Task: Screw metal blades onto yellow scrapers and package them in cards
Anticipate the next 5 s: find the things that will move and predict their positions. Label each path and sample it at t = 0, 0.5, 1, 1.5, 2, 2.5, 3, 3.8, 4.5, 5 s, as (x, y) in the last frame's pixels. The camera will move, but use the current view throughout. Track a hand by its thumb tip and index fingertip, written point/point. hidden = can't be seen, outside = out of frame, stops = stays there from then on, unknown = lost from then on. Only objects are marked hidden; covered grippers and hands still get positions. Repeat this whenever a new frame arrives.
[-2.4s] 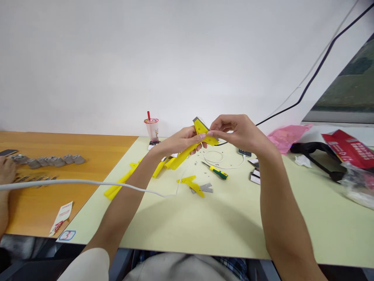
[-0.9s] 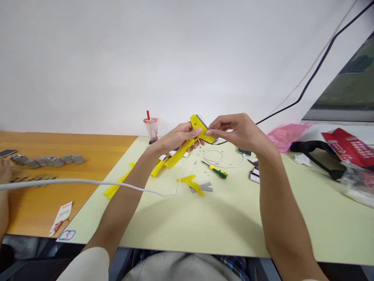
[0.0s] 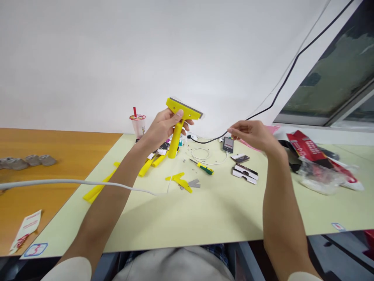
yellow scraper with metal blade: (179, 123) (162, 110) (173, 124) (185, 138) (181, 135) (185, 139) (196, 171) (199, 178) stops
green and yellow screwdriver: (203, 167) (203, 167) (207, 162) (219, 161) (201, 171) (204, 165) (226, 159) (217, 163) (219, 162) (221, 159)
left hand: (188, 107)/(189, 114) (163, 89)/(171, 96) (183, 107)/(182, 107) (197, 126)/(195, 127) (194, 123)/(191, 124) (198, 128)/(193, 129) (211, 164)/(204, 162) (212, 173)/(210, 170) (214, 175)/(212, 170) (214, 171)/(210, 168)
right hand: (227, 132)/(230, 136) (206, 168)/(210, 164) (212, 160)/(213, 162) (214, 164)/(215, 159) (194, 174)/(196, 172) (198, 165)/(201, 169) (213, 154)/(213, 159) (202, 163)/(204, 166) (202, 163)/(207, 166) (206, 158)/(211, 164)

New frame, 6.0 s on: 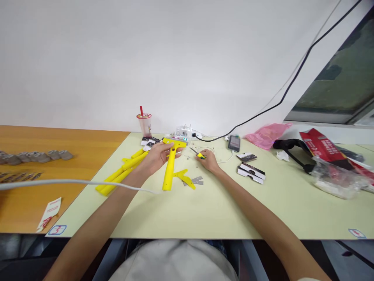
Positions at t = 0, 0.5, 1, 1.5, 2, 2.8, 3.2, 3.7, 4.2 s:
yellow scraper with metal blade: (172, 158) (179, 177) (183, 183) (180, 179) stops
green and yellow screwdriver: (200, 155) (200, 154) (204, 153) (191, 161) (191, 162) (194, 162) (197, 163) stops
left hand: (174, 144)/(174, 144) (183, 161)/(179, 163) (187, 168)/(184, 167) (183, 165)/(180, 164) (183, 167)/(181, 166) (183, 164)/(181, 162) (184, 164)/(182, 160) (184, 165)/(182, 155) (184, 166)/(184, 158)
right hand: (195, 157)/(196, 158) (197, 157)/(200, 159) (198, 153)/(198, 155) (184, 164)/(186, 165) (184, 165)/(186, 167) (184, 165)/(187, 161) (187, 161)/(191, 164) stops

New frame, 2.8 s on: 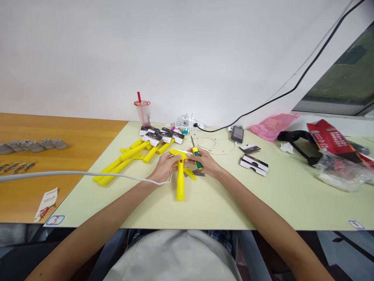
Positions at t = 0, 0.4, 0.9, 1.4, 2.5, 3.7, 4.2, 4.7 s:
left hand: (184, 155)/(182, 153) (185, 155)/(183, 151) (185, 156)/(183, 146) (186, 158)/(185, 149) (186, 157)/(185, 152) (185, 156)/(183, 148) (185, 155)/(183, 147) (186, 158)/(182, 154)
right hand: (185, 156)/(188, 152) (188, 152)/(192, 155) (189, 152)/(193, 154) (189, 154)/(193, 157) (189, 153)/(194, 157) (189, 155)/(192, 156) (186, 155)/(190, 159) (185, 157)/(189, 159)

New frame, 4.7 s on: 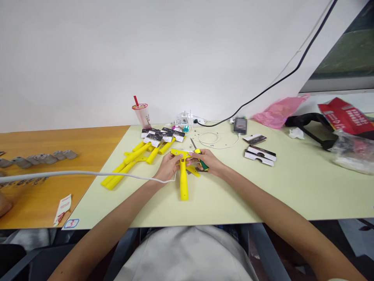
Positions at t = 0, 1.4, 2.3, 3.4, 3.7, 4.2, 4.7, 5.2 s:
yellow scraper with metal blade: (183, 170) (186, 155) (157, 145) (177, 158) (180, 168) (179, 167) (179, 167) (182, 172)
green and yellow screwdriver: (199, 155) (207, 146) (203, 148) (211, 142) (217, 142) (218, 143) (217, 143) (214, 144)
left hand: (187, 155)/(183, 152) (193, 162)/(194, 149) (158, 141)/(152, 131) (179, 155)/(178, 144) (182, 165)/(184, 153) (181, 165)/(183, 153) (181, 166)/(183, 154) (184, 170)/(190, 162)
right hand: (185, 155)/(190, 156) (190, 144)/(198, 147) (192, 148)/(197, 151) (209, 144)/(216, 140) (213, 140)/(217, 139) (219, 137)/(224, 132) (218, 137)/(223, 133) (219, 138)/(221, 129)

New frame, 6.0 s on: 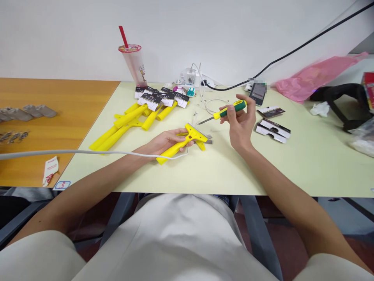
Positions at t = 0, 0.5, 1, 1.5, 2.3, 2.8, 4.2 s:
green and yellow screwdriver: (224, 112) (239, 113) (255, 104) (253, 105) (233, 106) (217, 114) (216, 116)
right hand: (232, 104)/(235, 96) (246, 99)/(247, 103) (264, 94)/(268, 90) (258, 96)/(267, 85) (244, 99)/(245, 92) (227, 107)/(227, 103) (223, 111)/(225, 103)

